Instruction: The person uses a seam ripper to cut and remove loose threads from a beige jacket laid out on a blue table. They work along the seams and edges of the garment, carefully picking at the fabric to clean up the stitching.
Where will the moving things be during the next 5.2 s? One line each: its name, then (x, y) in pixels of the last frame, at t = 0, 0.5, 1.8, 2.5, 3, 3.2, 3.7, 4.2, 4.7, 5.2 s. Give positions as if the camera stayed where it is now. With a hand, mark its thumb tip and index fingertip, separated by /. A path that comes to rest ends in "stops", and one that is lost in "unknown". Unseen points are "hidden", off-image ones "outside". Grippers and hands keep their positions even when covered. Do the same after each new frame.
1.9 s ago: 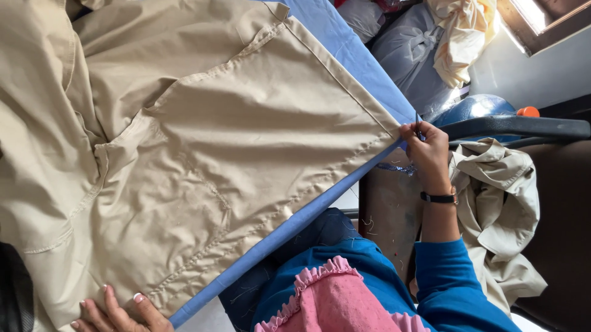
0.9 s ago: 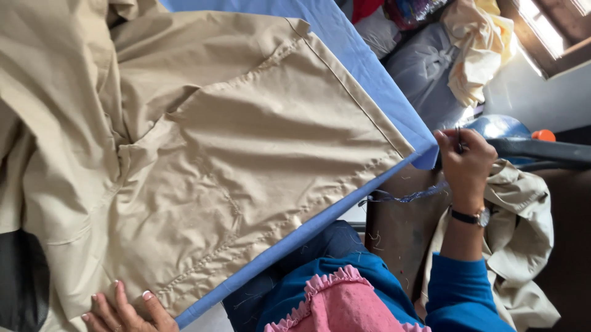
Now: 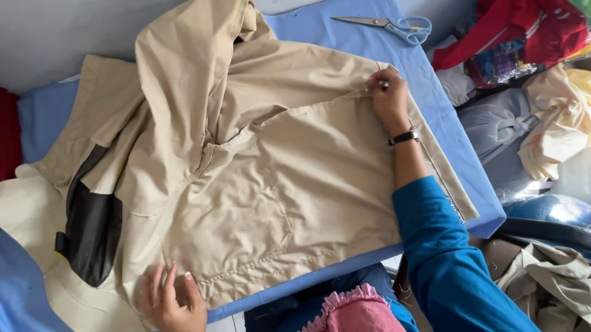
black thread snips with blue cord: (383, 85) (479, 111) (262, 128) (259, 128) (258, 128) (264, 128) (293, 131) (383, 171) (473, 211) (433, 228)
left hand: (182, 273)/(175, 266) (261, 126)/(257, 121) (246, 120)/(244, 123) (249, 121)/(246, 126) (246, 121)/(245, 126) (229, 119)/(235, 123) (226, 253)/(241, 271) outside outside (317, 267)/(317, 262)
right hand: (375, 86)/(370, 84) (468, 88)/(466, 106) (258, 136)/(269, 134) (259, 136)/(270, 135) (259, 135)/(268, 135) (261, 135)/(273, 131) (280, 128)/(285, 147) (476, 196)/(497, 200) (436, 209)/(458, 184) (410, 222)/(399, 216)

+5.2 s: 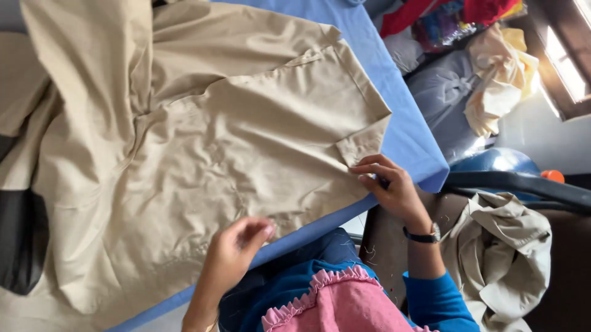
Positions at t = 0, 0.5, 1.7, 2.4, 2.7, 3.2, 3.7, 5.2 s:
black thread snips with blue cord: (382, 180) (400, 164) (395, 147) (391, 151) (377, 142) (378, 150) (353, 155) (367, 147)
left hand: (270, 232)/(272, 228) (356, 143)/(352, 139) (351, 145)/(347, 148) (352, 150)/(349, 151) (347, 147)/(347, 151) (341, 142)/(340, 144) (339, 146)/(337, 150) (312, 143)/(321, 157)
right hand: (361, 177)/(351, 172) (382, 154)/(384, 149) (378, 142)/(390, 146) (372, 145)/(367, 127) (355, 142)/(362, 140) (360, 148)/(363, 132) (357, 160)/(358, 155) (355, 147)/(350, 125)

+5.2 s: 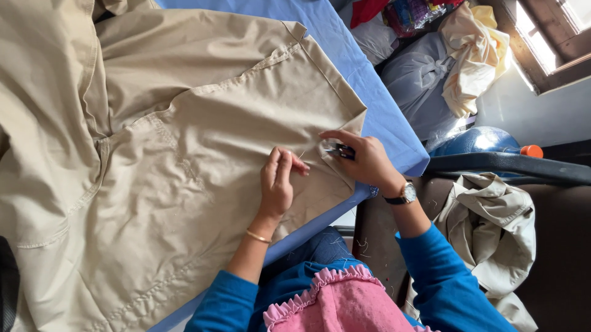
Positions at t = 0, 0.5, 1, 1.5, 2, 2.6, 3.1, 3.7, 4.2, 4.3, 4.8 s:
black thread snips with blue cord: (343, 151) (354, 145) (342, 153) (350, 131) (330, 136) (326, 162) (325, 164) (328, 166) (328, 164) (326, 165) (333, 160)
right hand: (330, 152)/(323, 131) (337, 149)/(334, 131) (330, 157)/(326, 139) (329, 133)/(334, 132) (316, 140)/(317, 132) (317, 167)/(323, 165) (318, 167)/(323, 167) (320, 168)/(326, 169) (321, 168)/(327, 168) (320, 168)/(325, 170) (310, 164)/(312, 147)

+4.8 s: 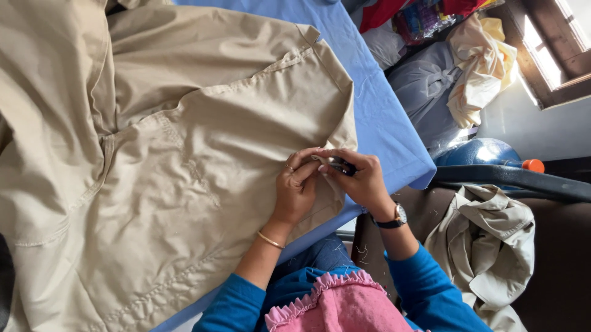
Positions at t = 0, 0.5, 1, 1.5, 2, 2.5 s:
beige jacket: (137, 148) (137, 148) (138, 150) (138, 151) (138, 157) (126, 176)
black thread snips with blue cord: (341, 165) (399, 144) (360, 91) (400, 170) (364, 260) (431, 195)
left hand: (318, 165)/(326, 166) (275, 150)/(282, 142) (266, 151)/(273, 138) (264, 151)/(271, 138) (327, 199)/(335, 178) (206, 321)/(176, 296)
right hand: (317, 168)/(321, 151) (376, 134)/(379, 143) (346, 90)/(348, 88) (372, 186)/(378, 188) (359, 272)/(373, 263) (407, 194)/(412, 175)

